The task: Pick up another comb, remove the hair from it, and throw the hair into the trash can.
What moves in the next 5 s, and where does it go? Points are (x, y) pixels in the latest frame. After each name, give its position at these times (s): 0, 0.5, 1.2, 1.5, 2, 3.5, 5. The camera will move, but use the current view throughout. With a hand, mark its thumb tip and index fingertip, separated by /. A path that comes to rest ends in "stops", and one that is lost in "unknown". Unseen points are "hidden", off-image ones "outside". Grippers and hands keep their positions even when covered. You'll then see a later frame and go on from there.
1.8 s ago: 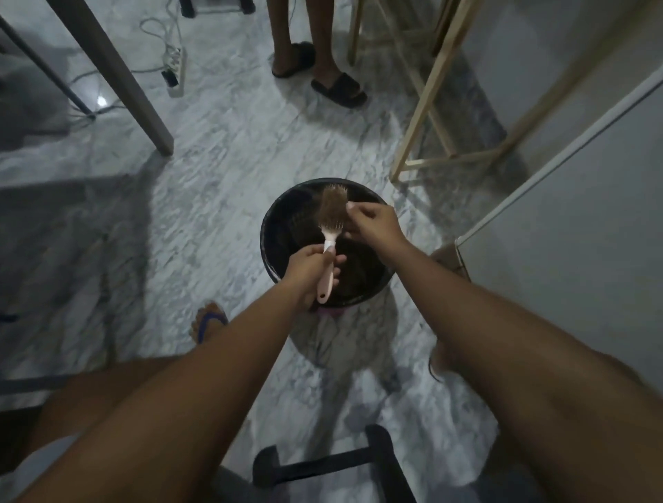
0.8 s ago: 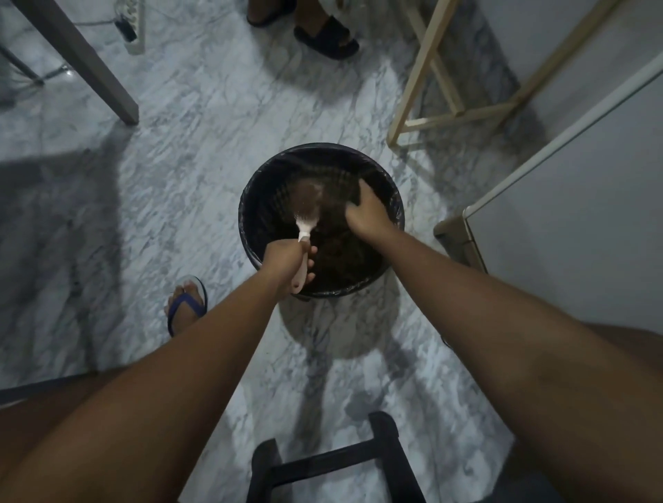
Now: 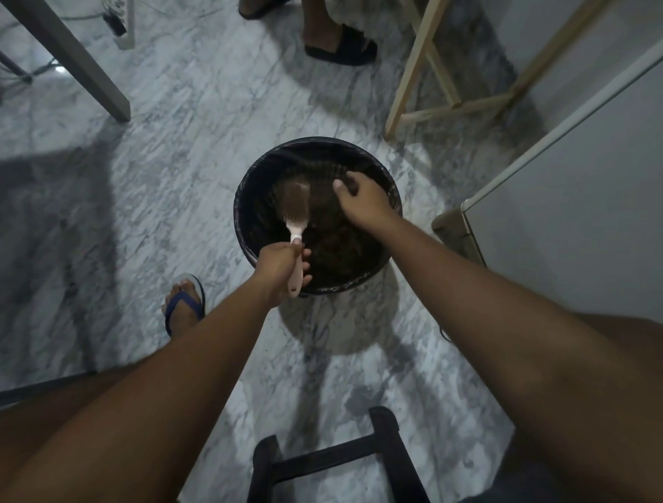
pale pink hairbrush: (296, 236) (302, 230) (306, 229) (309, 223) (299, 232) (309, 224) (308, 213)
clump of brown hair: (295, 198) (306, 183) (311, 187) (314, 181) (329, 173) hidden hidden
left hand: (298, 241)/(307, 249) (303, 237)/(313, 247) (306, 237)/(314, 245) (310, 230)/(320, 237) (302, 236)/(313, 247) (311, 232)/(321, 239) (303, 232)/(314, 229)
right hand: (336, 185)/(347, 178) (327, 169)/(328, 183) (311, 194)/(332, 165) (303, 211)/(315, 190) (350, 142)/(348, 145) (325, 195)/(330, 183) (338, 162)/(351, 194)

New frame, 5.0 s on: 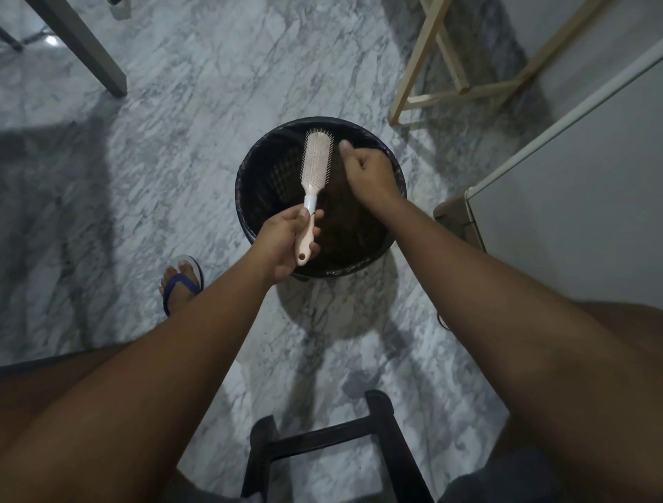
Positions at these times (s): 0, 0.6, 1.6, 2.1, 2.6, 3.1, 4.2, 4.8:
pale pink hairbrush: (312, 195) (314, 198) (312, 198) (321, 202) (321, 206) (317, 208) (312, 207) (320, 206)
left hand: (306, 214)/(317, 212) (310, 216)/(322, 213) (308, 218)/(318, 214) (317, 220)/(329, 218) (315, 227)/(325, 221) (309, 230)/(320, 224) (307, 226)/(315, 219) (312, 225)/(322, 221)
right hand: (344, 143)/(357, 176) (329, 186)/(341, 137) (337, 149)/(353, 134) (345, 134)/(342, 142) (333, 145)/(341, 138) (350, 125)/(363, 165) (312, 158)/(324, 151) (367, 132)/(360, 141)

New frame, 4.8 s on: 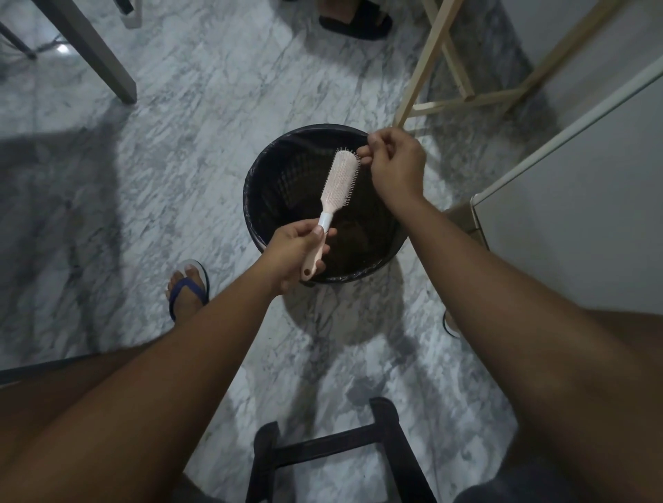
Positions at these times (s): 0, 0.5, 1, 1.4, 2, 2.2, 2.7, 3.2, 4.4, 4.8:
pale pink hairbrush: (327, 212) (317, 210) (326, 210) (317, 207) (320, 206) (316, 206) (310, 200) (325, 200) (312, 212) (322, 203)
left hand: (320, 231)/(329, 227) (313, 228)/(322, 225) (321, 229)/(332, 228) (313, 224)/(325, 223) (316, 223)/(328, 223) (313, 221)/(325, 223) (309, 217)/(320, 218) (317, 218)/(328, 216) (310, 229)/(320, 229) (316, 221)/(327, 220)
right hand: (375, 139)/(368, 148) (354, 134)/(354, 139) (341, 160)/(346, 175) (355, 129)/(353, 152) (362, 145)/(351, 159) (383, 139)/(370, 148) (357, 154)/(359, 168) (319, 181)/(355, 199) (351, 151)/(345, 148) (332, 163)/(336, 169)

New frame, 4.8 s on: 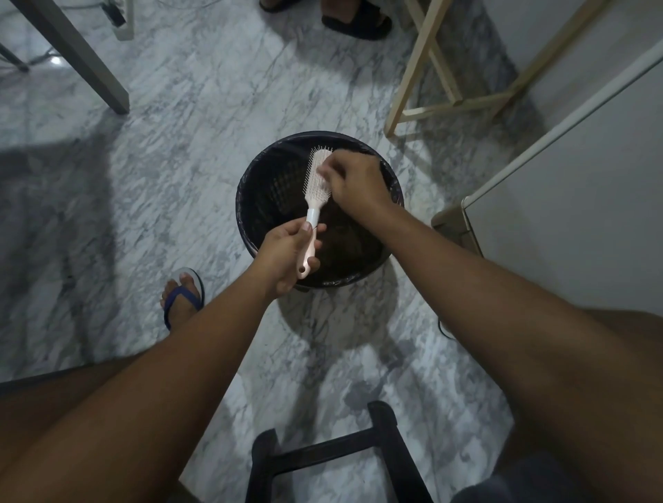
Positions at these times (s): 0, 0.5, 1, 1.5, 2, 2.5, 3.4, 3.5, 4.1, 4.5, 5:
left hand: (308, 227)/(320, 225) (316, 227)/(329, 225) (305, 230)/(316, 227) (307, 229)/(318, 225) (312, 232)/(322, 225) (316, 232)/(331, 224) (321, 240)/(332, 223) (319, 244)/(331, 224) (320, 245)/(329, 221) (318, 242)/(328, 224) (317, 235)/(329, 217)
right hand: (323, 169)/(327, 176) (342, 176)/(348, 137) (362, 202)/(353, 185) (310, 192)/(318, 193) (323, 160)/(334, 154) (354, 135)/(349, 142) (315, 171)/(335, 146) (327, 154)/(335, 150) (362, 126)/(352, 140) (339, 175)/(339, 179) (328, 191)/(332, 177)

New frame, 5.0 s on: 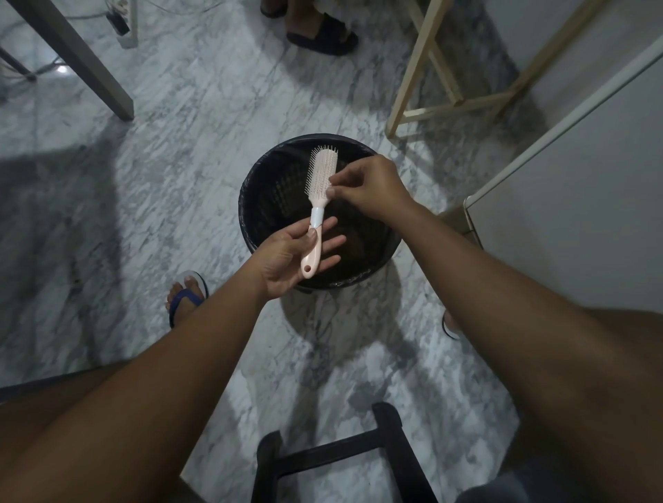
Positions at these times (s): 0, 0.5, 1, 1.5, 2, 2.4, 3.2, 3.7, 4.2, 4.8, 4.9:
pale pink hairbrush: (318, 209) (319, 206) (312, 219) (324, 219) (318, 215) (320, 216) (314, 207) (320, 215) (312, 215) (303, 215) (303, 219)
left hand: (319, 236)/(330, 218) (321, 234)/(331, 216) (312, 246)/(322, 229) (321, 248)/(331, 227) (318, 243)/(329, 222) (320, 244)/(329, 223) (313, 237)/(326, 217) (314, 247)/(331, 229) (309, 241)/(321, 225) (301, 239)/(314, 226) (300, 236)/(314, 232)
right hand: (329, 192)/(333, 179) (312, 190)/(320, 173) (357, 158)/(351, 159) (348, 149)/(347, 155) (341, 174)/(334, 170) (307, 188)/(333, 155) (340, 170)/(338, 168) (350, 153)/(345, 141) (345, 198)/(352, 184) (360, 200)/(356, 195) (353, 212)/(349, 194)

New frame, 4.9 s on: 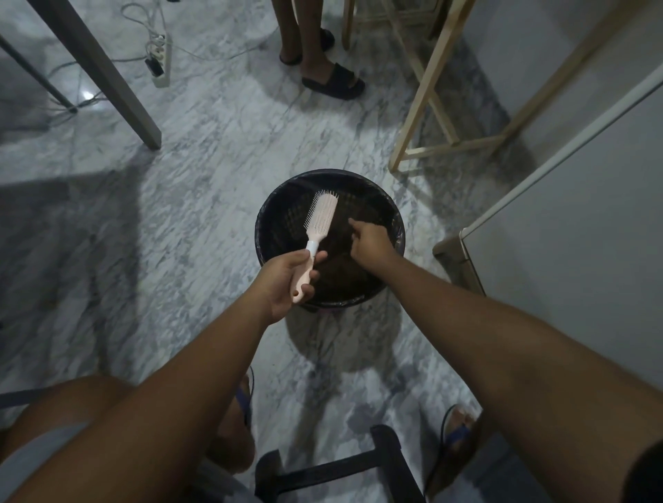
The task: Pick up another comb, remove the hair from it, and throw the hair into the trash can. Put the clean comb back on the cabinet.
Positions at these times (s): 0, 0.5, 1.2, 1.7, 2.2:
pale pink hairbrush: (313, 244) (316, 259) (383, 144) outside hidden
left hand: (310, 258)/(322, 255) (315, 270)/(321, 276) (382, 159)/(387, 168) unknown
right hand: (357, 239)/(354, 223) (346, 262)/(354, 226) (419, 155)/(440, 99) unknown

